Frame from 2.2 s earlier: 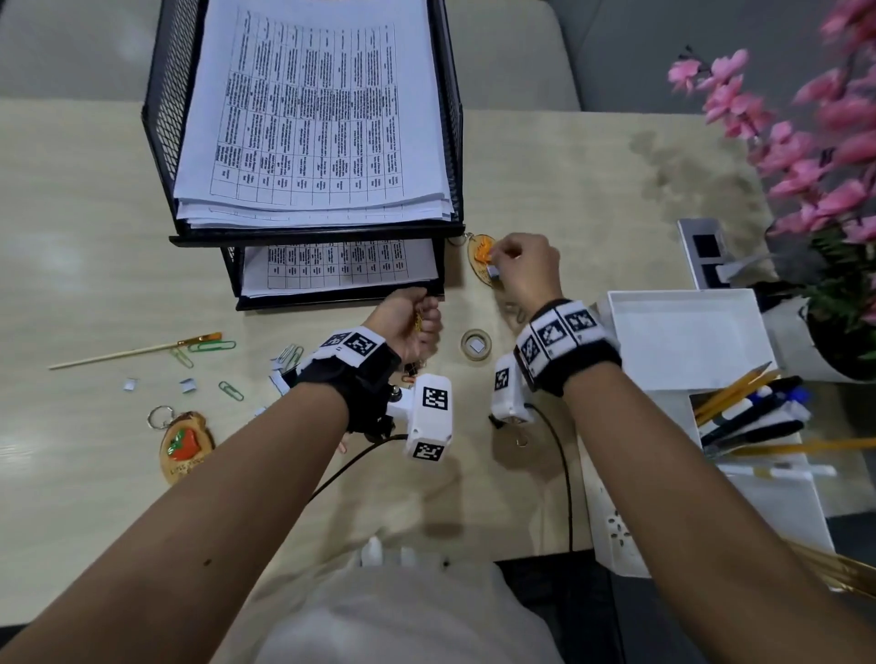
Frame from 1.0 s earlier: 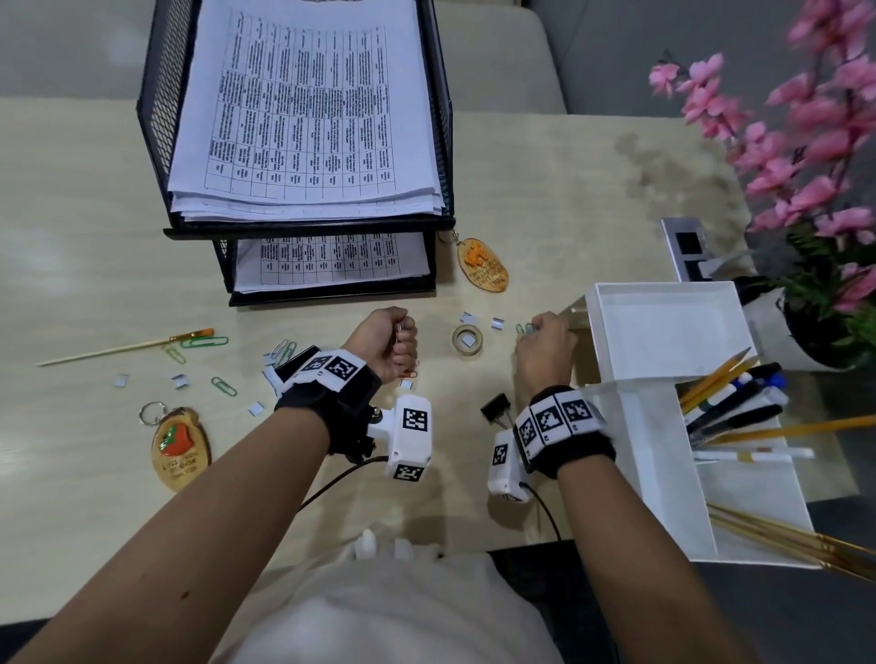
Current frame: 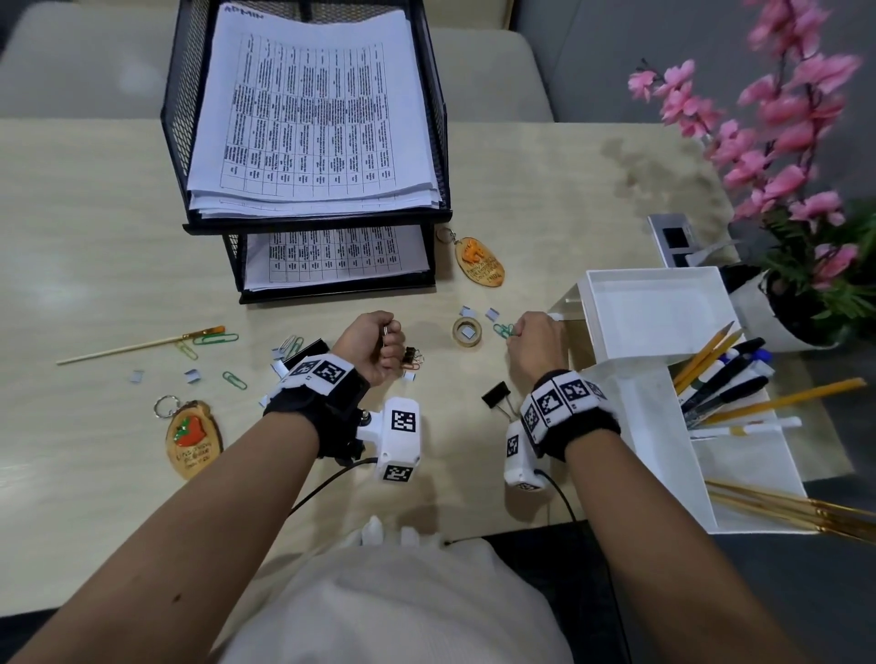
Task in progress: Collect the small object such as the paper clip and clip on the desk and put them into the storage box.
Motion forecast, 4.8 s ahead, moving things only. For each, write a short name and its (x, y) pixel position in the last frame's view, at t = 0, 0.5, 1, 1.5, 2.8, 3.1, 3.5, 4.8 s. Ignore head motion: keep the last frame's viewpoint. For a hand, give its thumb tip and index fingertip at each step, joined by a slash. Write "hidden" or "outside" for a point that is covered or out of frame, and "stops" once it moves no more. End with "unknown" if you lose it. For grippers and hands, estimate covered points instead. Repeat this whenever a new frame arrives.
bunch of coloured paper clips: hidden (380, 364) hidden hidden (217, 430) (218, 433) (228, 429) hidden
green paper clip: (502, 330) (413, 331) hidden hidden hidden hidden hidden hidden
left hand: (393, 321)/(390, 328) (376, 329)/(405, 338) (297, 371)/(284, 390) (270, 380)/(254, 395) (216, 394)/(211, 406) (223, 398)/(216, 411) (235, 394)/(245, 405) (210, 401)/(188, 423)
right hand: (520, 337)/(516, 337) (426, 344)/(418, 337) (415, 366)/(408, 365) (432, 369)/(424, 368) (338, 430)/(333, 442) (331, 423)/(328, 427) (269, 423)/(270, 444) (323, 429)/(317, 428)

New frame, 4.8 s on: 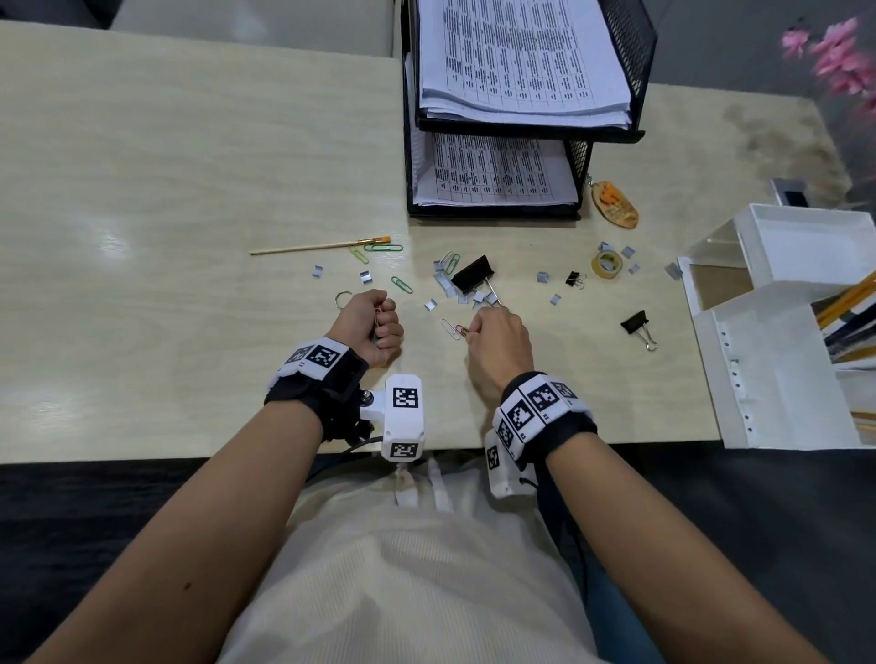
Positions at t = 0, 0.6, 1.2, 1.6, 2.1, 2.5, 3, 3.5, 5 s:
bunch of coloured paper clips: hidden (369, 318) (354, 284) (353, 287) (352, 290) (320, 295) (281, 301) (307, 296) hidden
left hand: (387, 298)/(381, 308) (370, 288)/(382, 295) (360, 266)/(357, 272) (361, 268)/(358, 275) (346, 262)/(351, 268) (312, 261)/(308, 262) (270, 269)/(267, 278) (288, 274)/(309, 270) (770, 372)/(793, 383)
right hand: (483, 334)/(473, 335) (454, 332)/(448, 332) (454, 248)/(441, 251) (478, 269)/(470, 270) (395, 249)/(392, 253) (397, 271)/(392, 276) (399, 262)/(399, 266) (321, 261)/(319, 263) (815, 424)/(789, 415)

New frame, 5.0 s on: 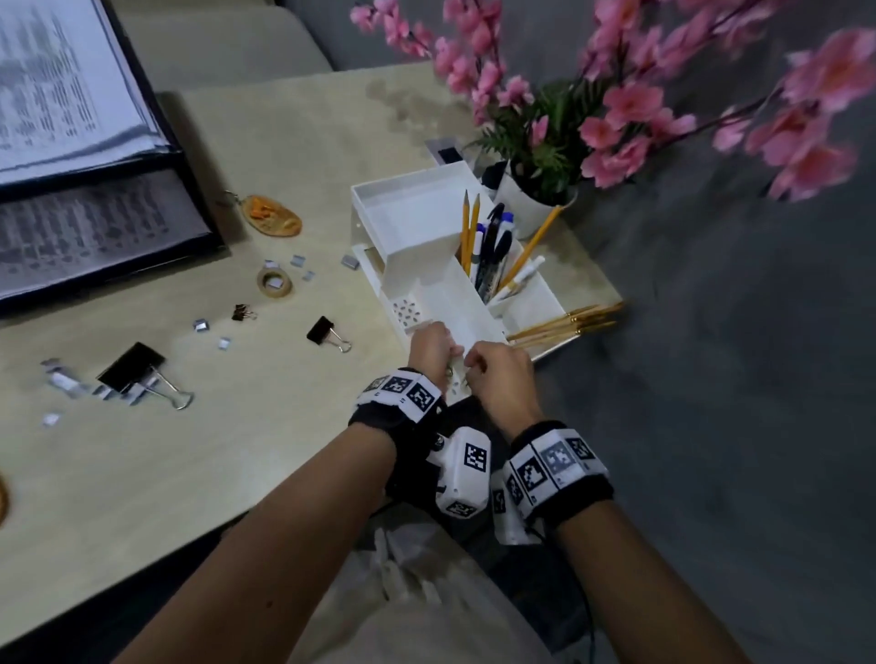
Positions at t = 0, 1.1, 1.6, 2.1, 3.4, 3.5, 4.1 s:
bunch of staple pieces: hidden hidden hidden (233, 293) (177, 320) (179, 319) (193, 320)
left hand: (444, 330)/(451, 337) (181, 308)/(194, 302) (175, 293)/(183, 285) (204, 280)/(222, 282) (179, 297)/(171, 298) (179, 297)/(172, 298) (196, 296)/(184, 299)
right hand: (482, 365)/(467, 363) (342, 272)/(335, 261) (310, 276)/(309, 271) (222, 270)/(221, 255) (278, 264)/(272, 264) (282, 266)/(278, 265) (278, 257)/(271, 252)

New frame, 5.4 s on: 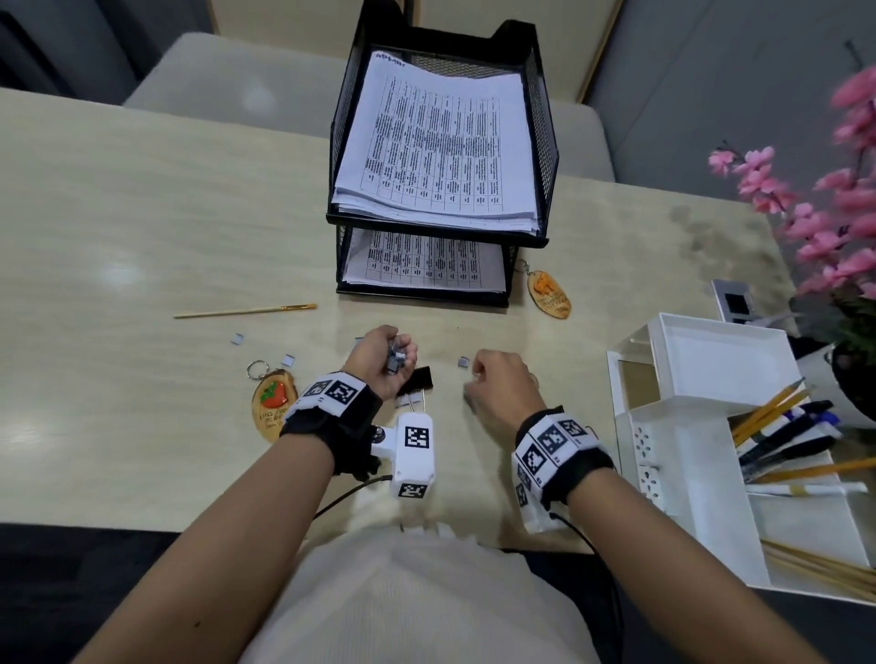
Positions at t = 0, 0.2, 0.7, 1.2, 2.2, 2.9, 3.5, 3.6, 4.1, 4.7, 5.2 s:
bunch of staple pieces: (396, 359) (390, 349) (377, 348) (361, 366) (325, 387) (317, 389) (326, 396) (325, 395) (317, 396) (302, 383) (286, 370)
left hand: (394, 330)/(404, 339) (390, 323)/(398, 329) (377, 325)/(385, 330) (359, 341)/(367, 349) (331, 362)/(327, 371) (321, 366)/(319, 374) (335, 369)/(344, 383) (331, 369)/(340, 382) (326, 372)/(331, 383) (303, 356)/(309, 369) (286, 344)/(286, 353)
right hand: (479, 382)/(475, 383) (479, 375)/(472, 375) (461, 353)/(446, 351) (405, 343)/(398, 333) (441, 397)/(452, 396) (423, 402)/(427, 402) (411, 384)/(407, 376) (417, 401)/(410, 397) (395, 408)/(388, 414) (367, 367)/(366, 363) (383, 368)/(368, 370)

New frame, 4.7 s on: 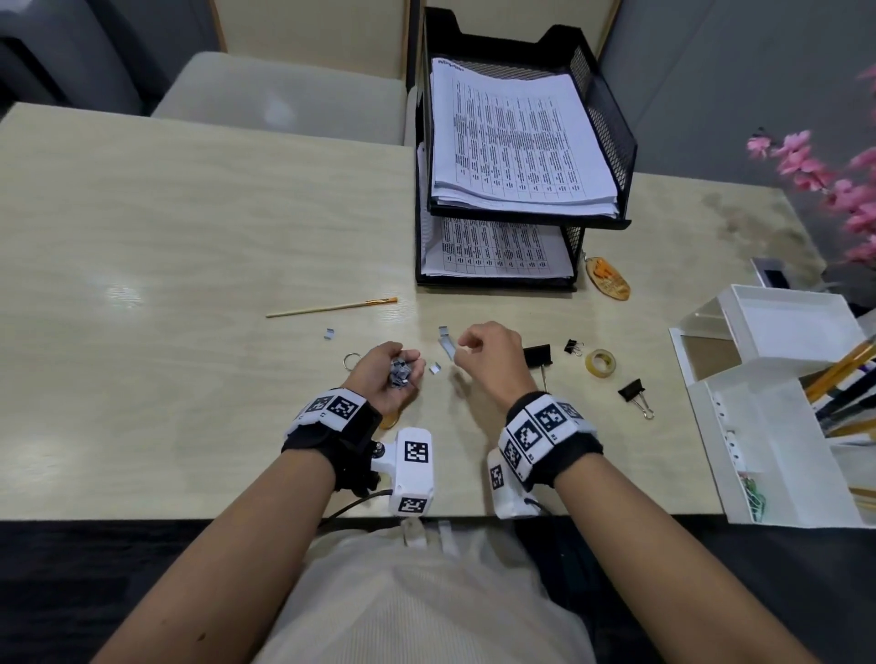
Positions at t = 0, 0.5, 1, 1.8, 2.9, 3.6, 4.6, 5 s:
bunch of staple pieces: (400, 371) (381, 360) (395, 361) (728, 420) (743, 455) stops
long staple strip: (448, 345) (448, 345) (448, 345) (448, 345) hidden (444, 339) (360, 341) (310, 340)
left hand: (399, 345)/(413, 355) (379, 335)/(387, 342) (398, 339)/(405, 345) (740, 394)/(752, 405) (440, 333)/(457, 333) (361, 330)/(374, 329) (364, 321)/(365, 328) (309, 320)/(320, 321)
right hand: (463, 351)/(459, 349) (473, 353)/(457, 356) (480, 372)/(464, 359) (795, 448)/(786, 438) (516, 359)/(499, 356) (459, 341)/(449, 337) (445, 328)/(431, 324) (422, 329)/(413, 334)

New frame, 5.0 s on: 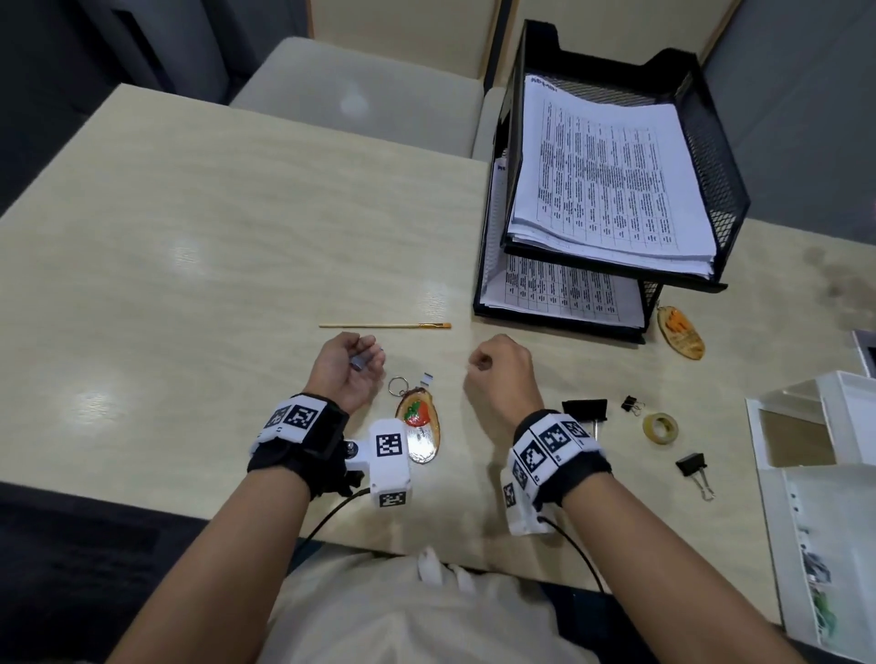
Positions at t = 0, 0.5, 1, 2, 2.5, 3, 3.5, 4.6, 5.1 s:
large black binder clip: (584, 411) (584, 411) (584, 411) (584, 411) (584, 411) (576, 407) (617, 418) outside outside
medium black binder clip: (691, 465) (691, 465) (691, 465) (691, 465) (691, 465) (692, 464) hidden (804, 498) (855, 523)
long staple strip: (360, 360) (346, 376) (318, 394) hidden hidden hidden hidden hidden hidden
left hand: (361, 338)/(372, 342) (355, 354)/(347, 365) (325, 374)/(326, 376) (791, 504)/(818, 513) outside/(871, 547) (644, 412)/(665, 421) (628, 392)/(639, 421) (813, 487)/(814, 492) (873, 517)/(857, 514)
right hand: (474, 364)/(464, 368) (421, 368)/(413, 361) (378, 345)/(371, 348) (855, 541)/(843, 536) (860, 560)/(854, 543) (692, 478)/(689, 451) (647, 430)/(663, 384) outside outside

